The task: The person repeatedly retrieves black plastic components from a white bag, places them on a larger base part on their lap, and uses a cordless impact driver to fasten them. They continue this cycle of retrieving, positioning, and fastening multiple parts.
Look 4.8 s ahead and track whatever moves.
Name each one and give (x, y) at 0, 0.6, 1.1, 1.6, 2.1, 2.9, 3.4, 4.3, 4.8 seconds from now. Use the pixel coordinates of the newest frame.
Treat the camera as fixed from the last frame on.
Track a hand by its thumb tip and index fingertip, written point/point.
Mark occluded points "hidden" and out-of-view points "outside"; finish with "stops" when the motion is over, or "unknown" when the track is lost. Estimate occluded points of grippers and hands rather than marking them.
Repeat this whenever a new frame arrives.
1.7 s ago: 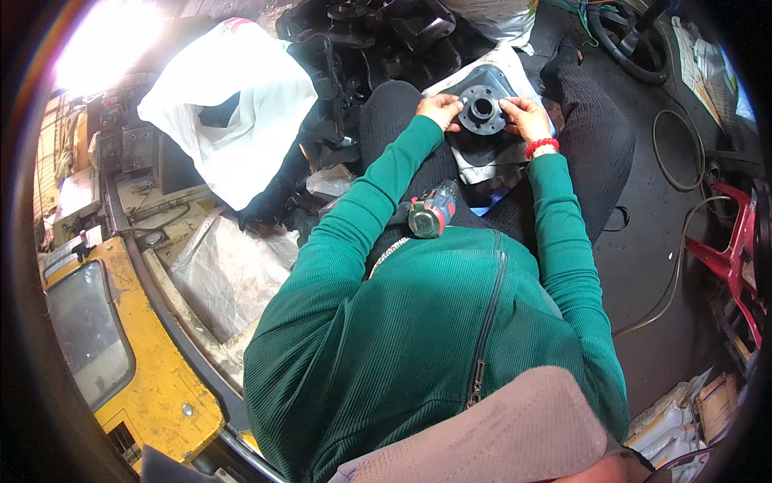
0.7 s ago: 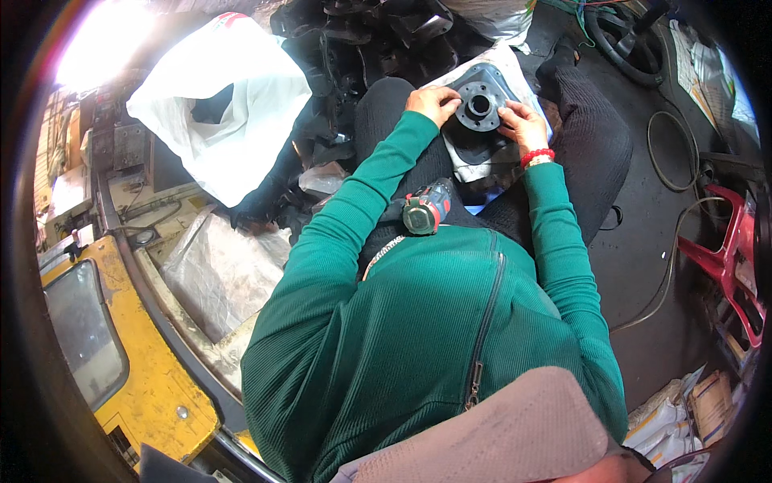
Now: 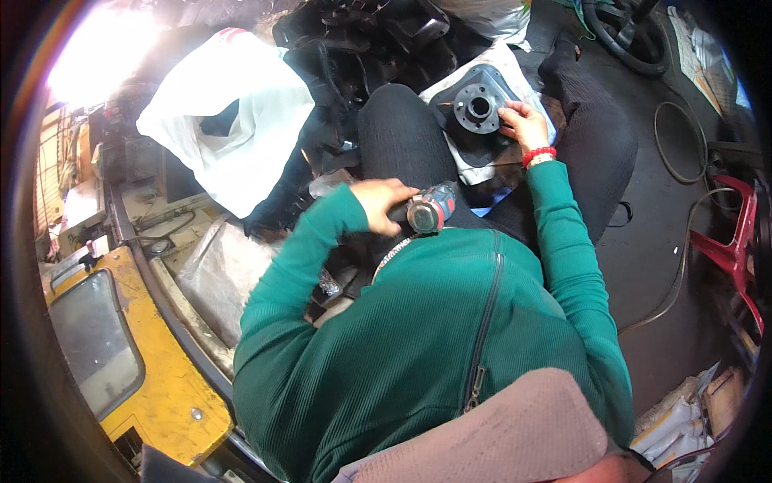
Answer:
blue and red cordless driver: (425, 209) (390, 106) (399, 103) (419, 91) (409, 104) (424, 192) (424, 212) stops
left hand: (402, 219)/(421, 182) (406, 139)/(393, 113) (408, 132)/(401, 114) (414, 117)/(415, 92) (421, 120)/(416, 100) (424, 210)/(424, 159) (286, 268)/(284, 266) (345, 268)/(328, 258) (339, 264)/(332, 258)
right hand: (499, 110)/(502, 103) (496, 113)/(500, 108) (495, 113)/(498, 108) (494, 115)/(496, 108) (492, 116)/(495, 111) (500, 110)/(499, 105) (507, 106)/(504, 101) (534, 76)/(535, 75) (493, 65)/(487, 55)

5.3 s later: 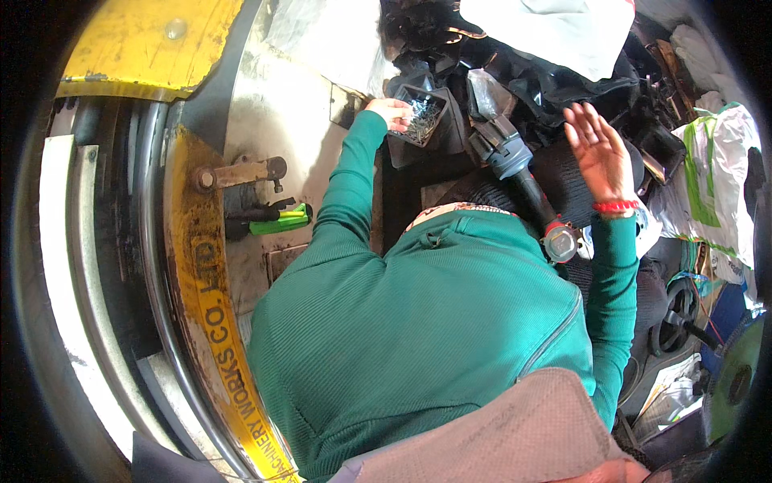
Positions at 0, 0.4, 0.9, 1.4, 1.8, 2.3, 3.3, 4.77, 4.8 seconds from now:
blue and red cordless driver: (532, 193) (532, 193) (532, 193) (532, 193) (539, 208) (585, 183) (595, 171) (597, 191) (598, 191)
handful of silver screws: (411, 116) (588, 158) (611, 251) (607, 252) (599, 258) (606, 257) hidden hidden hidden
left hand: (410, 111)/(410, 109) (587, 158)/(593, 153) (624, 249)/(630, 251) (616, 247)/(627, 244) (551, 210)/(583, 208) (601, 214)/(637, 209) (607, 206)/(628, 192) (611, 220)/(625, 210) (612, 224)/(628, 215)
right hand: (604, 123)/(584, 107) (616, 147)/(590, 133) (625, 244)/(621, 233) (620, 247)/(618, 239) (618, 250)/(617, 242) (621, 253)/(623, 244) (614, 256)/(608, 247) (621, 248)/(617, 243) (623, 254)/(619, 246)

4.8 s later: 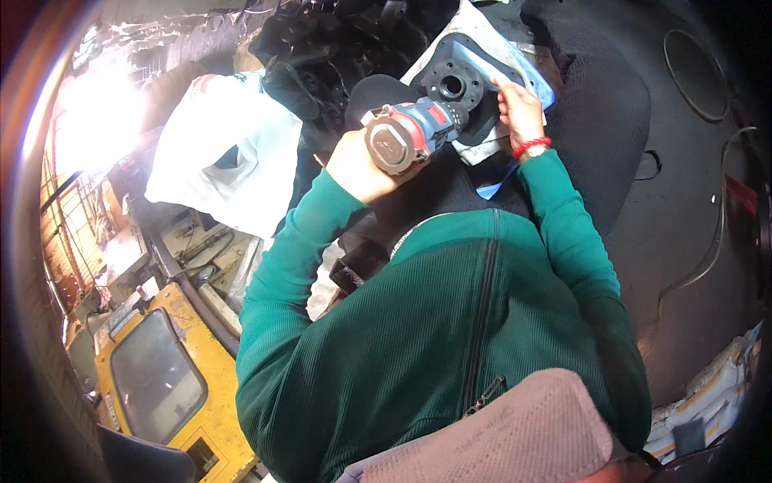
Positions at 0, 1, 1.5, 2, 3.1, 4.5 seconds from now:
blue and red cordless driver: (409, 134) (387, 133) (384, 131) (380, 127) (426, 95) (409, 142)
black plastic base housing: (467, 88) (469, 78) (469, 78) (469, 78) (473, 78) (472, 72)
left hand: (418, 167)/(410, 131) (411, 179)/(400, 128) (403, 178)/(393, 131) (398, 175)/(391, 131) (419, 122)/(413, 97) (420, 178)/(416, 142)
right hand: (499, 82)/(491, 81) (496, 102)/(481, 104) (493, 104)/(482, 104) (490, 97)/(482, 101) (471, 98)/(475, 101) (510, 86)/(484, 79)

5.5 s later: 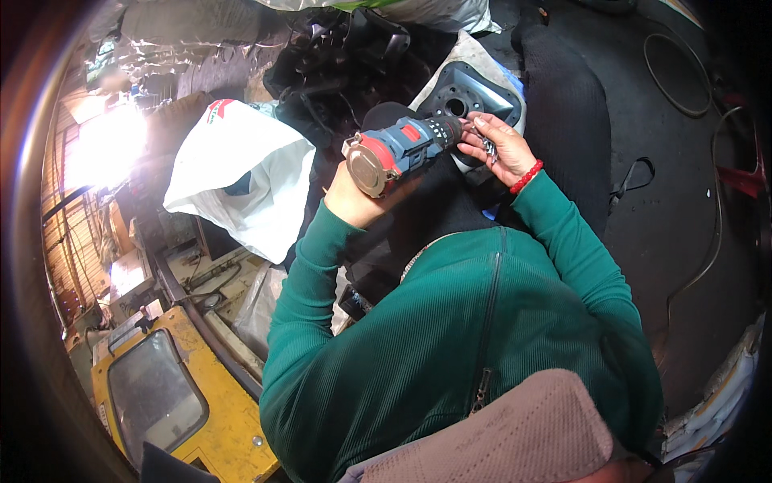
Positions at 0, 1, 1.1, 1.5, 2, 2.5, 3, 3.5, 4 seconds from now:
blue and red cordless driver: (394, 152) (393, 161) (382, 146) (391, 118) (396, 122) (403, 110) (451, 226) (427, 221) (427, 221)
round black plastic flange: (456, 106) (456, 106) (456, 106) (458, 113) (459, 118) (458, 118) (463, 101) (320, 62) hidden
black plastic base housing: (472, 99) (472, 99) (472, 99) (472, 104) (471, 106) (472, 108) (473, 100) (330, 89) hidden
left hand: (414, 184)/(404, 151) (406, 183)/(402, 143) (404, 171)/(394, 135) (409, 134)/(394, 110) (399, 124)/(397, 100) (413, 120)/(406, 98) (417, 254)/(430, 206) (294, 102)/(302, 103) (301, 42)/(313, 40)
right hand: (479, 120)/(468, 118) (478, 114)/(462, 115) (490, 114)/(475, 119) (483, 114)/(484, 123) (470, 126)/(474, 142) (471, 125)/(473, 137) (486, 101)/(497, 114) (446, 73)/(442, 80) (462, 85)/(456, 92)

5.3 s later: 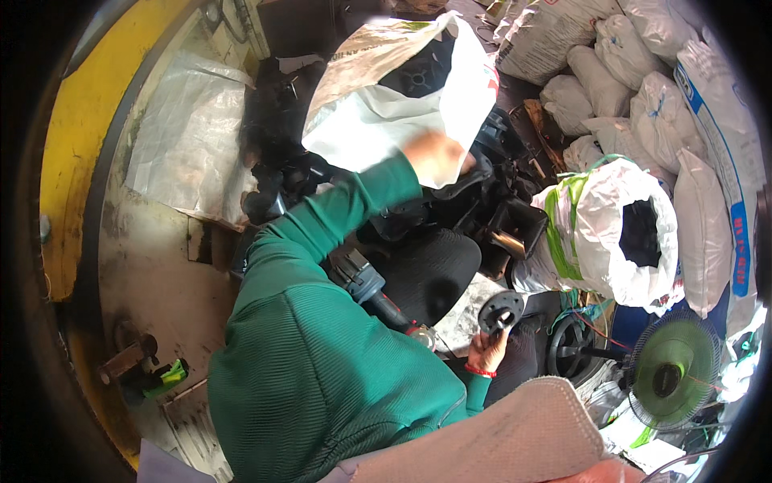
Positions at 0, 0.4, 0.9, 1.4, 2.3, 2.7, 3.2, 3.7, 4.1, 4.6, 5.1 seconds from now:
blue and red cordless driver: (380, 302) (380, 302) (380, 302) (380, 302) (383, 320) (421, 284) (435, 295) (442, 284) (437, 285) (450, 274) (474, 263)
round black plastic flange: (501, 313) (532, 349) (529, 352) (527, 361) (484, 317) (494, 323) (494, 323) (494, 323) (494, 323) (494, 323) (483, 315)
black plastic base housing: hidden hidden (379, 40) (482, 318) (475, 316) (488, 322) (488, 322) (488, 322) (488, 322) (488, 322) (479, 317)
left hand: (462, 166)/(455, 165) (409, 77)/(406, 69) (366, 60)/(363, 61) (484, 323)/(488, 316) (386, 318)/(412, 316) (423, 329)/(444, 315) (439, 341)/(466, 316) (449, 340)/(469, 313) (443, 337)/(462, 313) (457, 325)/(476, 301) (474, 302)/(493, 282)
right hand: (509, 328)/(501, 323) (530, 366)/(522, 362) (527, 371)/(521, 363) (527, 375)/(521, 370) (505, 337)/(500, 330) (497, 355)/(497, 335) (499, 350)/(496, 330) (483, 346)/(481, 337) (479, 347)/(475, 337) (491, 346)/(485, 338) (489, 321)/(477, 325)

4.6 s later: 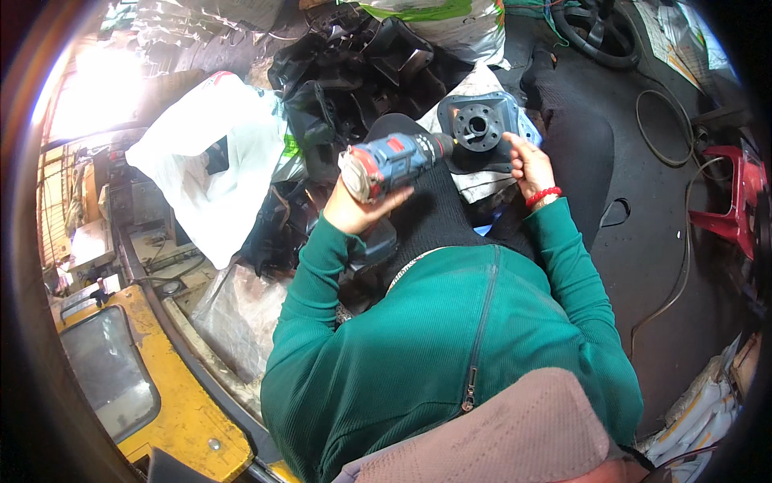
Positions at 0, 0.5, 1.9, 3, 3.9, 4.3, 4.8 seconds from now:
blue and red cordless driver: (388, 163) (399, 127) (407, 95) (424, 95) (414, 172) (424, 167) (405, 164)
left hand: (408, 197)/(397, 161) (417, 153)/(409, 120) (432, 117)/(425, 100) (438, 121)/(432, 102) (432, 211)/(427, 170) (438, 208)/(437, 172) (426, 203)/(425, 171)
right hand: (510, 138)/(501, 139) (487, 123)/(492, 136) (486, 125)/(491, 132) (491, 127)/(492, 137) (521, 139)/(498, 135) (514, 142)/(484, 138) (495, 153)/(483, 148)

